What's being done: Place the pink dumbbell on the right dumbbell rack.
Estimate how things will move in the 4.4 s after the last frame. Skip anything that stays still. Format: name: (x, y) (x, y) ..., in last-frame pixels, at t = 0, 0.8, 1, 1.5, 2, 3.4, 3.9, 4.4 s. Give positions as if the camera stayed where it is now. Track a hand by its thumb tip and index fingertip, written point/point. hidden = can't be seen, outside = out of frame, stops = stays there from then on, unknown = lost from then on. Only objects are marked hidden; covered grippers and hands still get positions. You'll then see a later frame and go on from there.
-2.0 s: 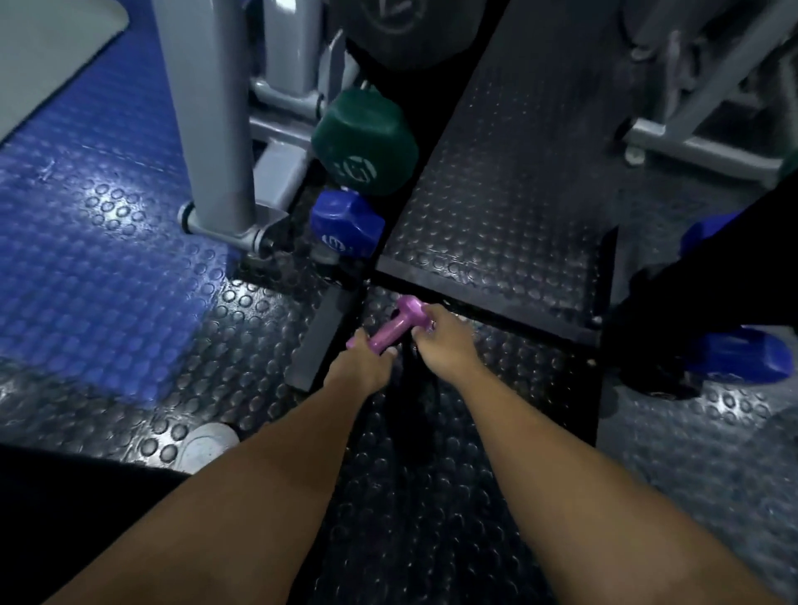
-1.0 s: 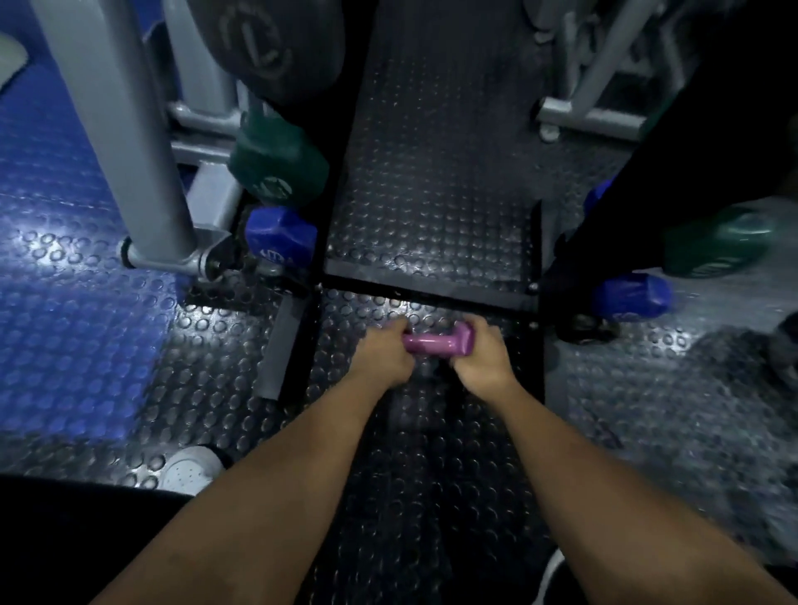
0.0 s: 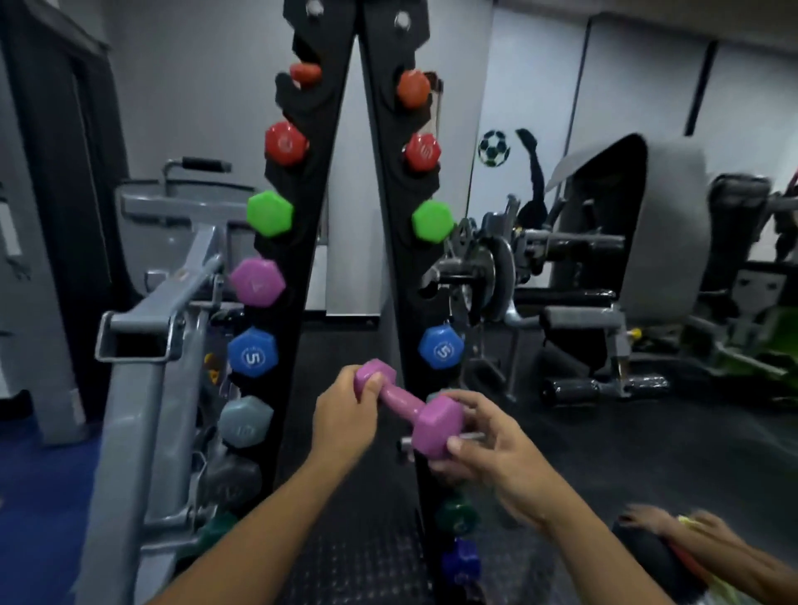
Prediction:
pink dumbbell: (407, 404) (470, 293) (458, 282) (440, 284) (440, 283) (430, 282) (428, 282) (442, 290)
left hand: (375, 374)/(373, 379) (417, 311)/(382, 292) (434, 318)/(403, 288) (431, 321)/(408, 292) (433, 321)/(404, 289) (427, 322)/(404, 293) (428, 314)/(403, 299) (388, 421)/(358, 382)
right hand: (446, 453)/(441, 406) (451, 323)/(472, 302) (445, 306)/(460, 284) (433, 291)/(440, 278) (433, 259)/(429, 261) (413, 299)/(443, 256) (419, 299)/(444, 260) (409, 360)/(434, 317)

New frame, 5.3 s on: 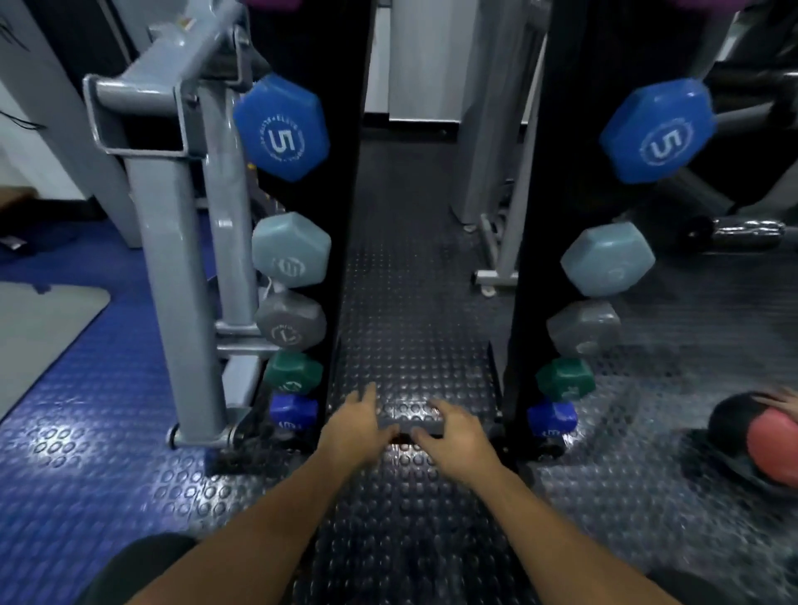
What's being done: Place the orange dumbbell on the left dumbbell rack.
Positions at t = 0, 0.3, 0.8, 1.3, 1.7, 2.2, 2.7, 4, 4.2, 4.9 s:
left hand: (400, 423)/(369, 379) (410, 369)/(373, 323) (475, 75)/(406, 69) unknown
right hand: (411, 427)/(431, 399) (411, 372)/(436, 355) (472, 52)/(490, 86) unknown

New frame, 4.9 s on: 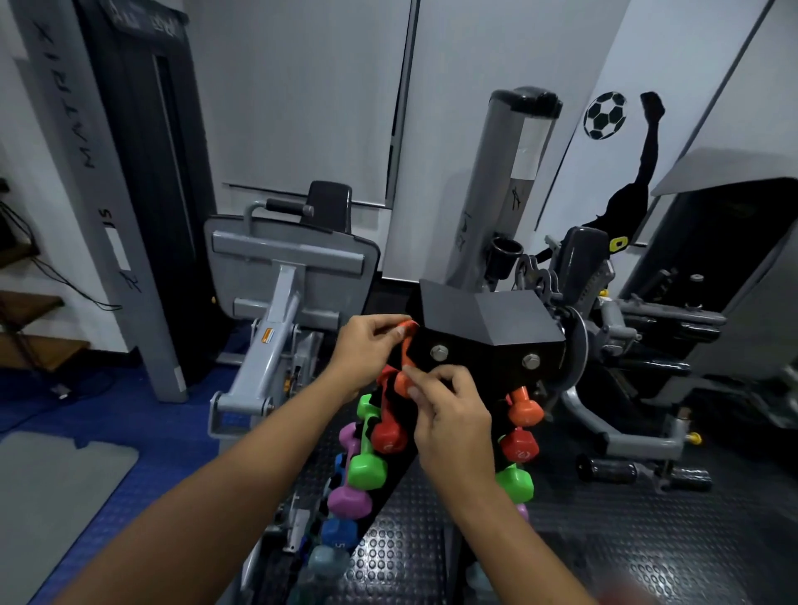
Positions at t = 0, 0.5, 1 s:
orange dumbbell: (407, 354) (408, 379) (415, 385)
right hand: (419, 389)/(409, 365) (421, 393)/(417, 372) (433, 407)/(428, 379)

